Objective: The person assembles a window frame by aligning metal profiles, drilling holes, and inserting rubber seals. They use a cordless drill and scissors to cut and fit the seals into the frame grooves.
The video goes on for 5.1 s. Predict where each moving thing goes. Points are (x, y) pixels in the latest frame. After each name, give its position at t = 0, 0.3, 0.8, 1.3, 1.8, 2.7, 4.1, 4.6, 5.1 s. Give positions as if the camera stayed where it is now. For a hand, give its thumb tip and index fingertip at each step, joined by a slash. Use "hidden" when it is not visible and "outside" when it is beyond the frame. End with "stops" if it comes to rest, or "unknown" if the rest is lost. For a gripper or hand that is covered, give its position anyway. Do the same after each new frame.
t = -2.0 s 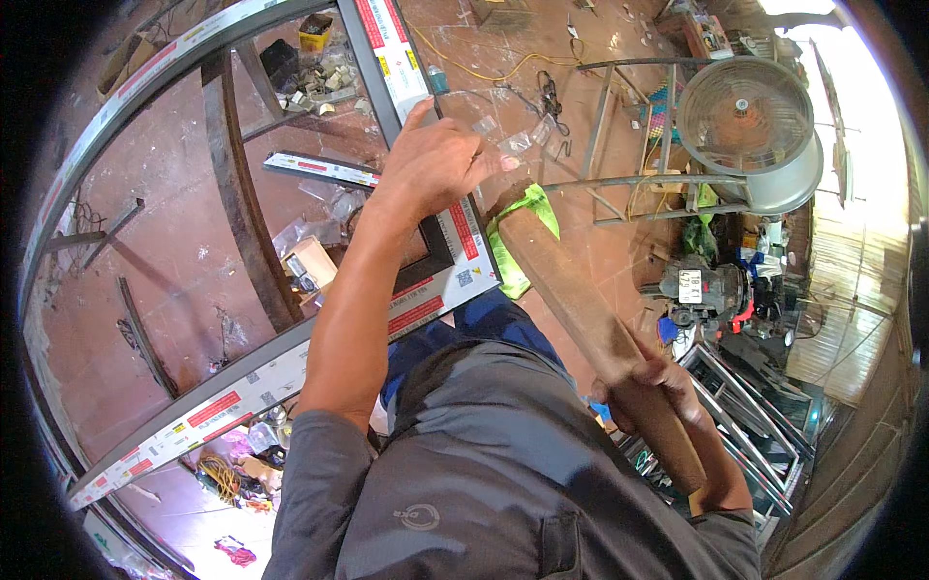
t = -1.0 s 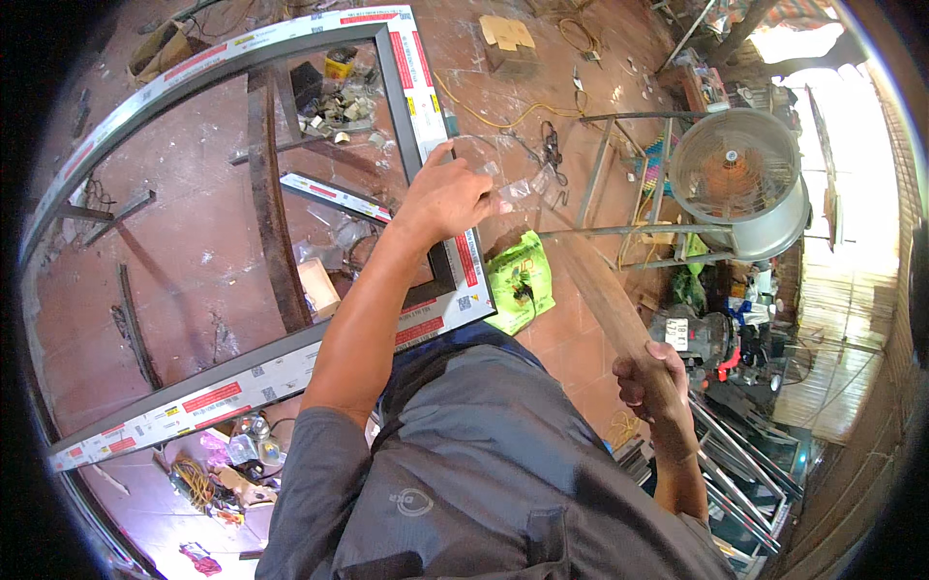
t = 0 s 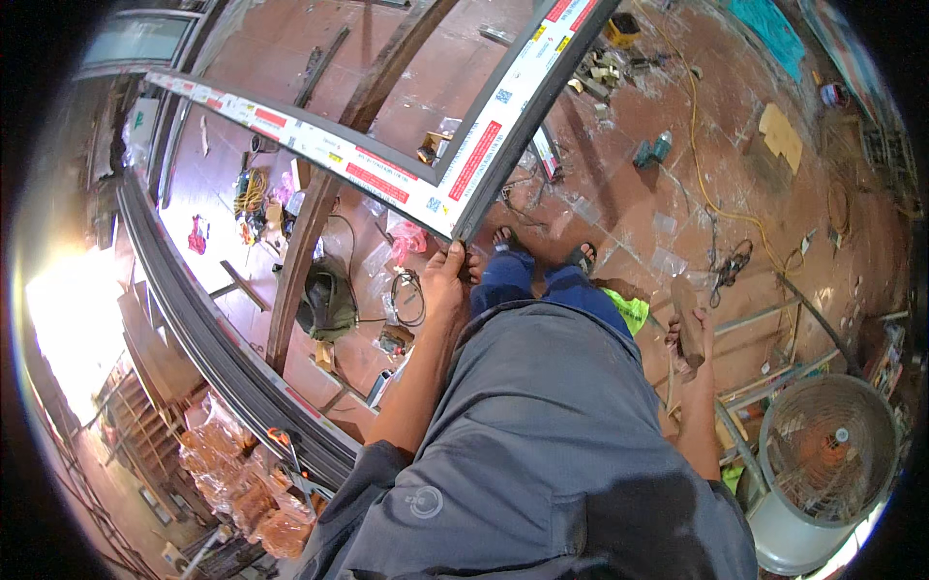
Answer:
aluminium window frame with white label tape: (520, 84) (523, 74) (528, 76) (531, 87) (526, 86) (547, 87) (530, 83) stops
wooden plank: (687, 319) (691, 306) (668, 317) (683, 323) (698, 305) (677, 282) (675, 216) stops
left hand: (451, 239)/(462, 250) (458, 234)/(469, 249) (424, 212)/(448, 202) (467, 242)/(442, 245) (475, 248)/(449, 242) (470, 258)/(480, 266) (408, 198)/(409, 211) stops
right hand: (695, 309)/(679, 314) (701, 293)/(683, 297) (681, 313)/(666, 317) (687, 322)/(677, 322) (686, 323)/(679, 324) (671, 277)/(669, 268) (524, 166)/(539, 180) (527, 152)/(539, 165) (506, 187)/(518, 196)

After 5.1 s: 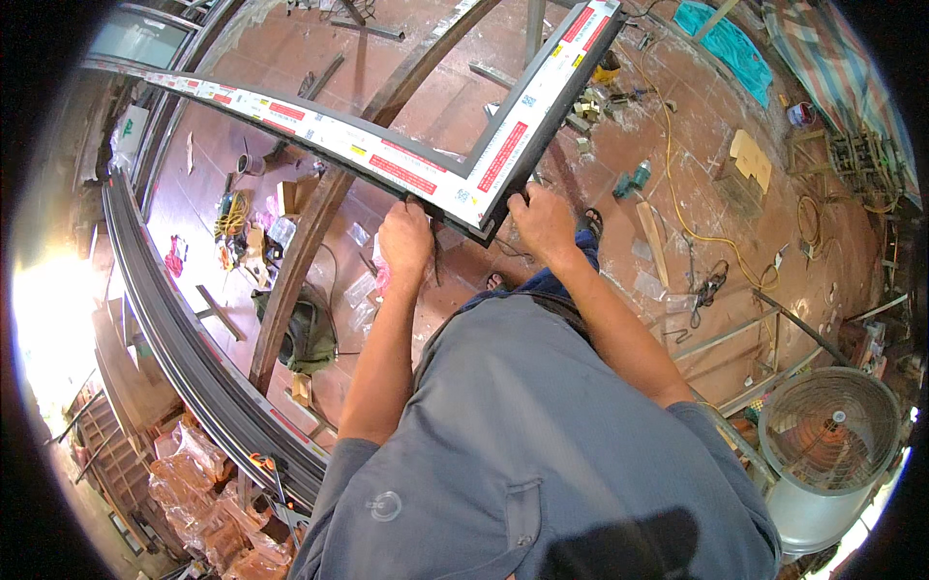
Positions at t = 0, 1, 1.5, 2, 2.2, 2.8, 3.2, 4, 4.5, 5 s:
aluminium window frame with white label tape: (537, 99) (535, 95) (529, 99) (477, 118) (393, 144) (401, 189) (516, 131) (516, 136) (518, 137) (510, 141)
teal cordless drill: (631, 181) (631, 181) (631, 181) (631, 181) (631, 181) (629, 185) (595, 210) (505, 362) (490, 300) (487, 284)
left hand: (412, 203)/(411, 215) (423, 210)/(415, 219) (473, 243)/(479, 251) (447, 281)/(449, 282) (428, 304)/(421, 301) (440, 303)/(435, 302) (458, 276)/(472, 286) (530, 365)/(508, 356) (510, 312)/(486, 302) (505, 296)/(489, 281)
right hand: (517, 195)/(526, 206) (502, 198)/(508, 216) (497, 209)/(494, 227) (631, 205)/(628, 214) (636, 194)/(636, 204) (628, 194)/(643, 192) (598, 220)/(600, 213) (538, 187)/(484, 152) (528, 178)/(472, 143) (527, 182)/(475, 141)

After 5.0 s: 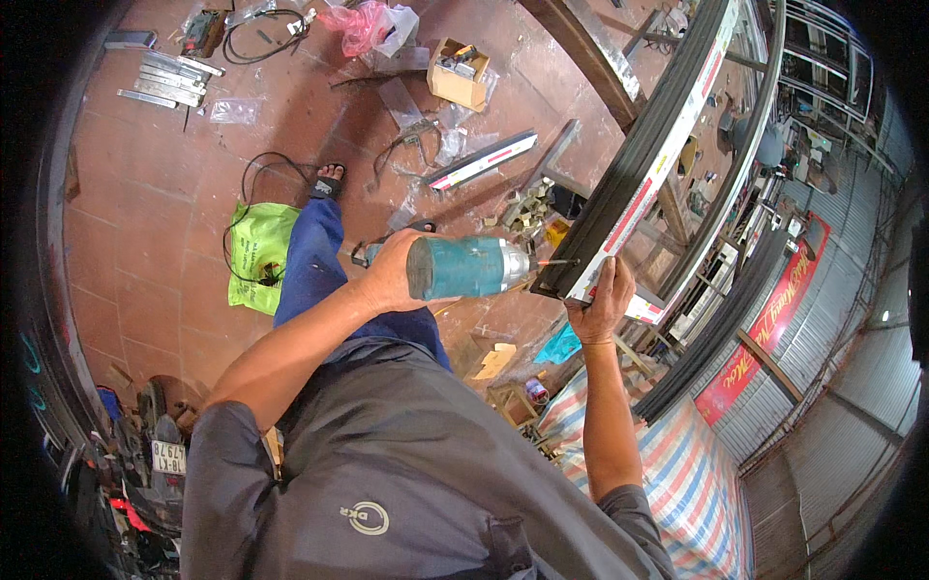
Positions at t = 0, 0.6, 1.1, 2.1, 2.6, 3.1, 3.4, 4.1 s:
aluminium window frame with white label tape: (610, 294) (601, 291) (595, 288) (608, 304) (649, 339) (610, 243) (621, 240) (623, 230)
teal cordless drill: (462, 268) (508, 194) (479, 233) (360, 225) (556, 390) (489, 374) (471, 350) (479, 353)
left hand: (458, 299)/(458, 264) (479, 196)/(513, 176) (467, 266)/(489, 249) (375, 270)/(368, 210) (571, 385)/(581, 354) (597, 246)/(595, 193) (612, 249)/(600, 194) (619, 240)/(602, 186)
right hand: (562, 293)/(611, 255) (572, 292)/(616, 259) (570, 306)/(617, 269) (557, 292)/(606, 260) (518, 383)/(526, 363) (467, 357)/(490, 343) (447, 337)/(479, 322) (459, 340)/(494, 320)

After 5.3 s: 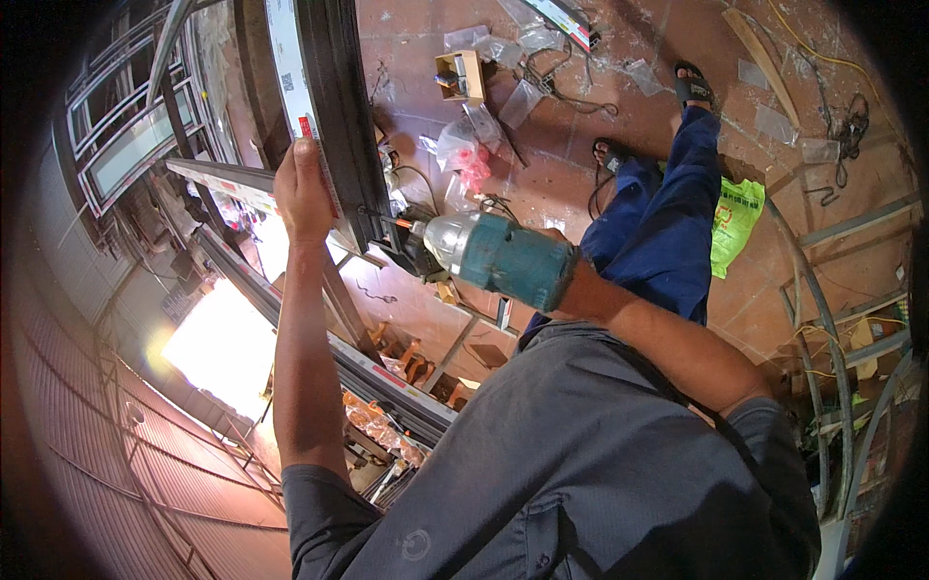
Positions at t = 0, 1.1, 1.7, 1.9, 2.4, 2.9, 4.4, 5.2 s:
aluminium window frame with white label tape: (308, 72) (329, 32) outside outside outside outside outside outside
teal cordless drill: (501, 257) (534, 241) outside outside outside outside outside hidden
left hand: (296, 139)/(324, 158) (322, 146)/(326, 155) outside outside outside outside outside outside
right hand: (496, 290)/(489, 265) (521, 256)/(500, 219) (647, 45)/(648, 15) outside outside outside outside outside

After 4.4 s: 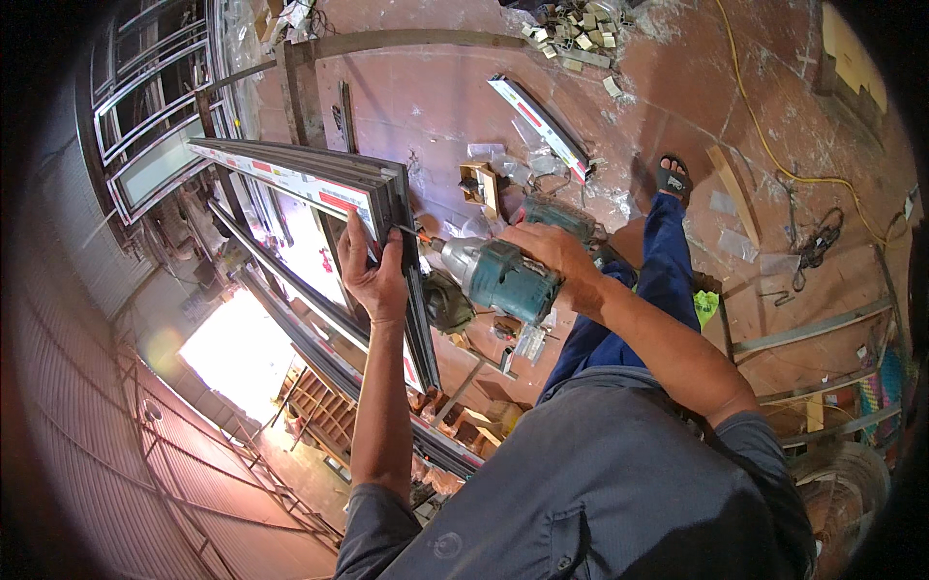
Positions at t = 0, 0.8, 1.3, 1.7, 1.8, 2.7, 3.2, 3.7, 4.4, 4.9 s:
aluminium window frame with white label tape: (406, 297) (393, 271) (386, 257) (388, 242) (388, 241) (377, 305) (399, 314) (362, 299) (361, 312) (354, 294)
teal cordless drill: (505, 273) (678, 161) (715, 112) stops
left hand: (392, 236)/(354, 210) (388, 220)/(335, 216) (384, 246)/(332, 237) (398, 240)/(340, 237) (400, 240)/(349, 243) (414, 213)/(350, 207) (365, 173)/(334, 205) (325, 152)/(298, 185) (332, 177)/(349, 227) (340, 192)/(367, 227)
right hand: (511, 282)/(500, 243) (698, 162)/(687, 156) (722, 92)/(719, 95) (724, 101)/(740, 108) (728, 104)/(748, 109) (736, 252)/(735, 260) (836, 149)/(826, 160) unknown

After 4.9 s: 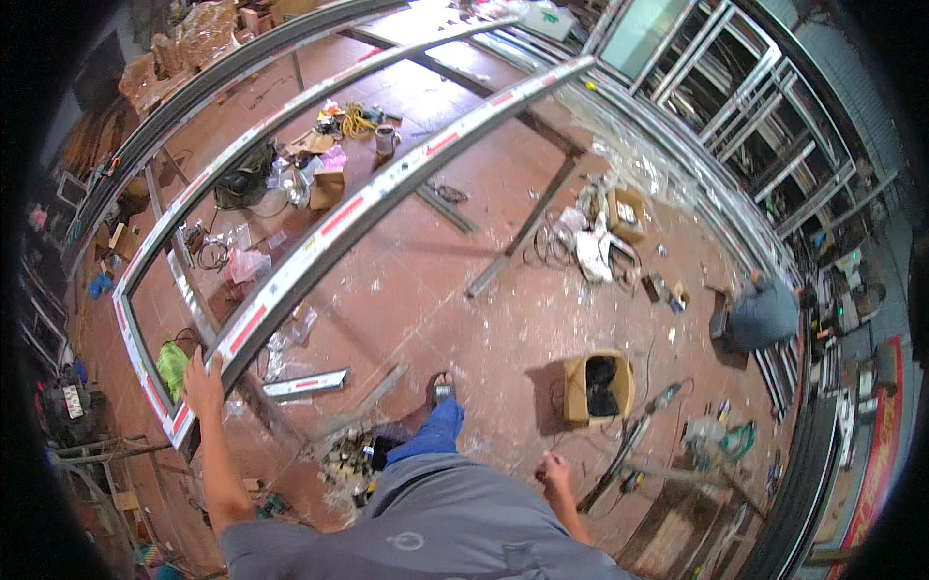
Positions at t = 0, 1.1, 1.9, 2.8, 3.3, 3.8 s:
aluminium window frame with white label tape: (145, 370) (179, 162) (273, 52) outside outside outside
left hand: (219, 352)/(199, 345) (344, 112)/(324, 89) (346, 46)/(337, 27) unknown
right hand: (548, 452)/(544, 457) (461, 163)/(461, 170) (467, 141)/(450, 149) outside unknown

